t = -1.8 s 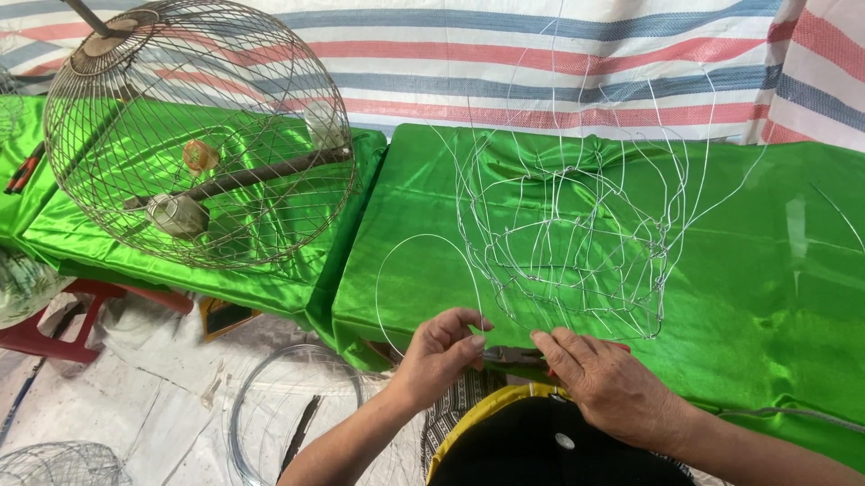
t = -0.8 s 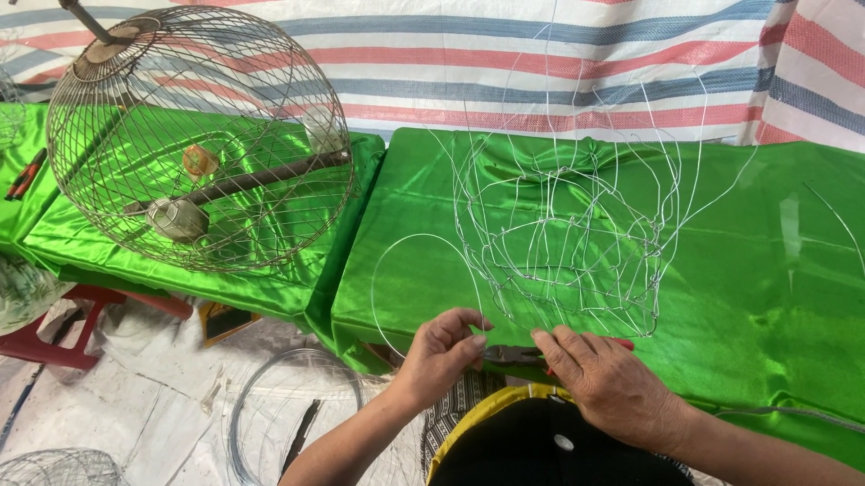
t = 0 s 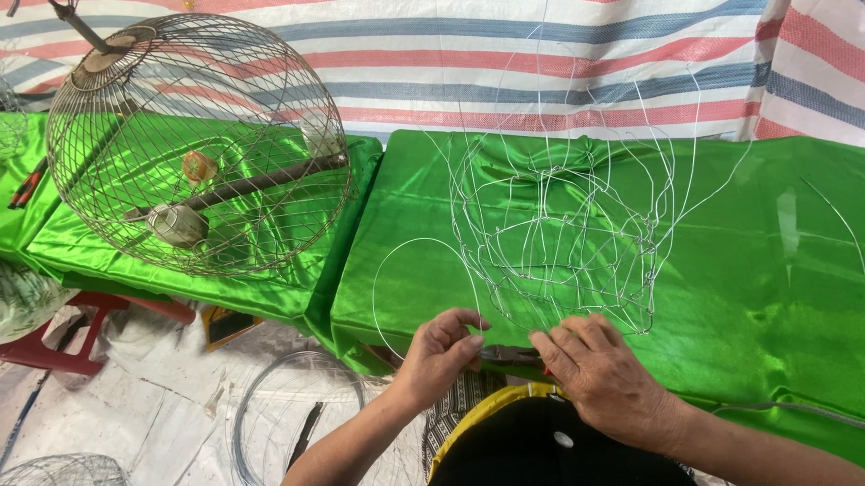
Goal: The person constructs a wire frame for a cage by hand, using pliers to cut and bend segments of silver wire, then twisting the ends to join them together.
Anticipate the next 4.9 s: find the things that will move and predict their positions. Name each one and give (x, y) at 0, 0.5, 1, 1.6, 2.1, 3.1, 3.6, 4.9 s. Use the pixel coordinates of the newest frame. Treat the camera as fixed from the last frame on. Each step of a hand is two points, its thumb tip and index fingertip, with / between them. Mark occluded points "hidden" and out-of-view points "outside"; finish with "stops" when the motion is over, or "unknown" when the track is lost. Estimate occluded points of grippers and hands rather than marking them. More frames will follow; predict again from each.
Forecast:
red-handled pliers: (522, 356) (520, 367) (525, 385) (529, 370) (526, 367) (529, 363) (534, 376) (518, 398)
silver wire segment: (416, 240) (425, 223) (443, 181) (460, 257) (459, 255) (431, 225) (430, 224) (442, 239)
left hand: (477, 339)/(484, 335) (483, 343)/(488, 343) (491, 360)/(489, 370) (472, 320)/(478, 326) (480, 328)/(485, 331) (489, 339)/(489, 345) (493, 351)/(495, 357) (500, 373)/(501, 381)
right hand: (547, 372)/(535, 332) (532, 398)/(530, 352) (537, 410)/(524, 379) (538, 395)/(517, 385) (531, 389)/(523, 389) (547, 394)/(527, 361) (545, 405)/(533, 400) (523, 421)/(500, 398)

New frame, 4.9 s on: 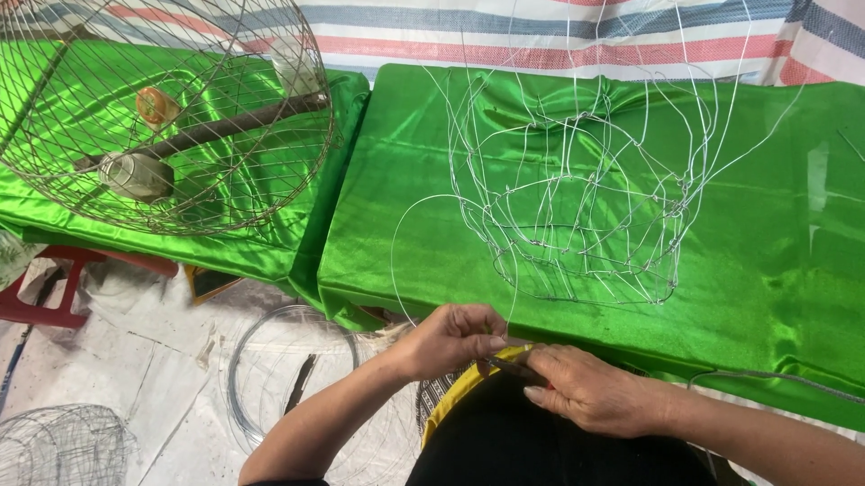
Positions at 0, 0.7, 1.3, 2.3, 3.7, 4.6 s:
red-handled pliers: (519, 370) (517, 380) (520, 361) (515, 351) stops
silver wire segment: (439, 196) (456, 192) (452, 204) (462, 211) stops
left hand: (500, 344)/(501, 353) (501, 358)/(507, 362) (486, 321)/(496, 327) (491, 320)/(500, 332) (496, 329)/(498, 340) (489, 320)/(494, 330)
right hand: (524, 395)/(500, 369) (525, 405)/(528, 397) (525, 387)/(495, 343) (525, 382)/(501, 353) (522, 389)/(511, 359) (522, 388)/(494, 350)

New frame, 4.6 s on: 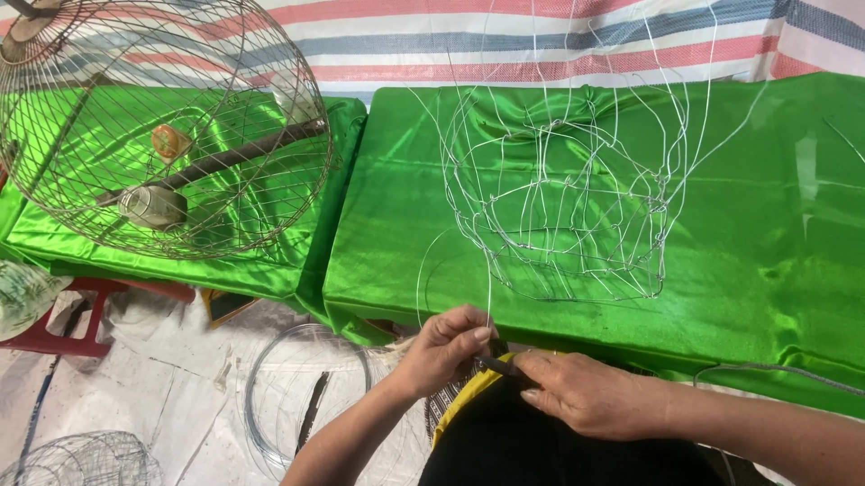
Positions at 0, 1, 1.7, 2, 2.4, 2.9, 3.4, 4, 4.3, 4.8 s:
red-handled pliers: (508, 369) (496, 365) (512, 364) (509, 325) (463, 305) (471, 306) (503, 333) stops
silver wire segment: (453, 229) (450, 222) (400, 200) (338, 227) (343, 261) (372, 296) (386, 301) (402, 289) (360, 285) (389, 266)
left hand: (483, 334)/(489, 343) (491, 342)/(491, 350) (459, 315)/(466, 324) (435, 308)/(443, 309) (418, 296)/(422, 299) (429, 304)/(436, 306) (411, 298)/(430, 302) (366, 297)/(383, 286) (360, 287)/(378, 281) (428, 319)/(443, 296)
right hand: (519, 400)/(492, 363) (514, 401)/(512, 388) (516, 388)/(513, 387) (519, 345)/(507, 317) (477, 320)/(468, 294) (488, 318)/(478, 294) (472, 332)/(470, 314) (481, 319)/(472, 311) (471, 329)/(464, 316) (501, 306)/(486, 313)

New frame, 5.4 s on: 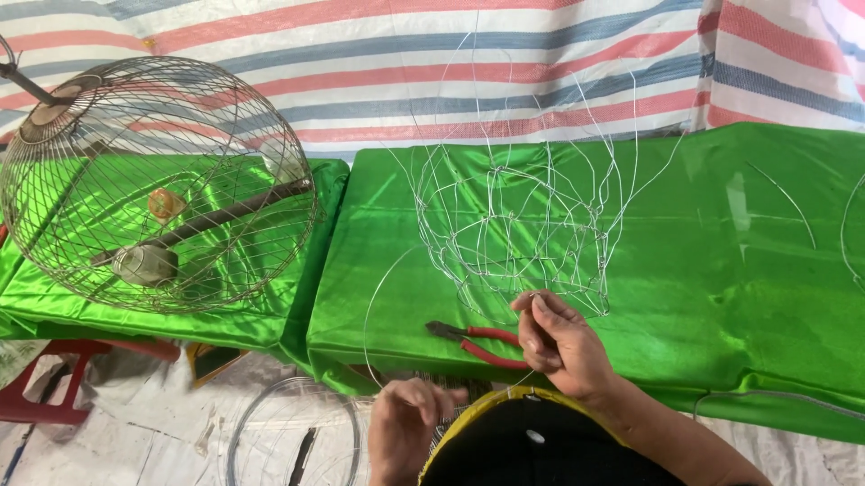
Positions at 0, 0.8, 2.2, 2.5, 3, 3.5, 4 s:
red-handled pliers: (476, 340) (476, 340) (476, 340) (476, 340) (476, 340) (476, 340) (460, 397)
silver wire segment: (378, 290) (483, 414) (532, 308) (534, 305) (535, 264) (533, 265) (548, 260)
unfinished silver wire cage frame: (514, 229) (514, 229) (514, 229) (514, 229) (516, 239) (502, 249) (503, 284)
left hand: (398, 389)/(421, 405) (417, 385)/(441, 412) (460, 322)/(463, 321) (460, 319)/(461, 317) (463, 299)/(470, 300) (469, 300)/(474, 297) (482, 300)/(488, 304)
right hand: (539, 306)/(518, 309) (584, 358)/(568, 358) (610, 325)/(612, 322) (607, 326)/(616, 323) (611, 290)/(614, 280) (609, 290)/(618, 269) (476, 412)/(464, 377)

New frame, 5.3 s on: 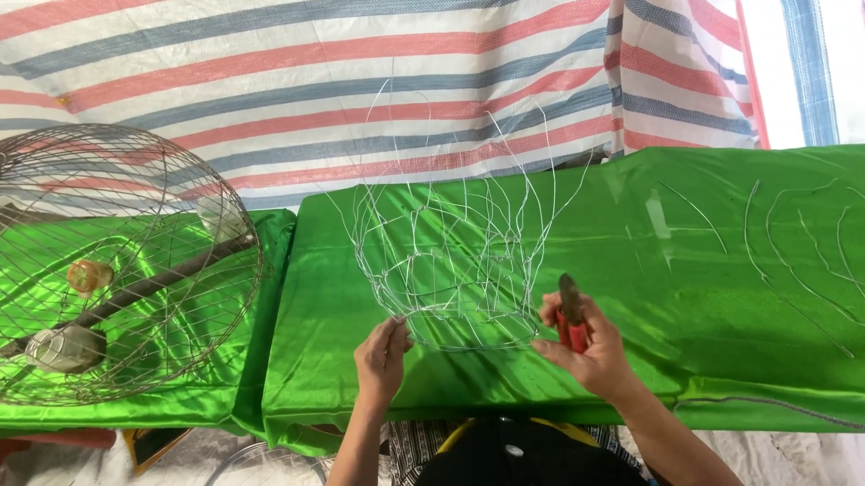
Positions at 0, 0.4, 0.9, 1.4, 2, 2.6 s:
red-handled pliers: (573, 316) (532, 314) (520, 315) (508, 323) (510, 325) (518, 325)
silver wire segment: (468, 313) (456, 313) (453, 315) (444, 320) (441, 322) (439, 326)
left hand: (402, 332)/(403, 320) (402, 335)/(403, 323) (396, 335)/(377, 318) (479, 331)/(488, 318) (480, 332)/(485, 323) (468, 332)/(481, 328)
right hand: (539, 344)/(548, 303) (510, 323)/(513, 311) (508, 325)/(509, 315) (502, 329)/(499, 321) (499, 340)/(498, 324) (503, 346)/(495, 323)

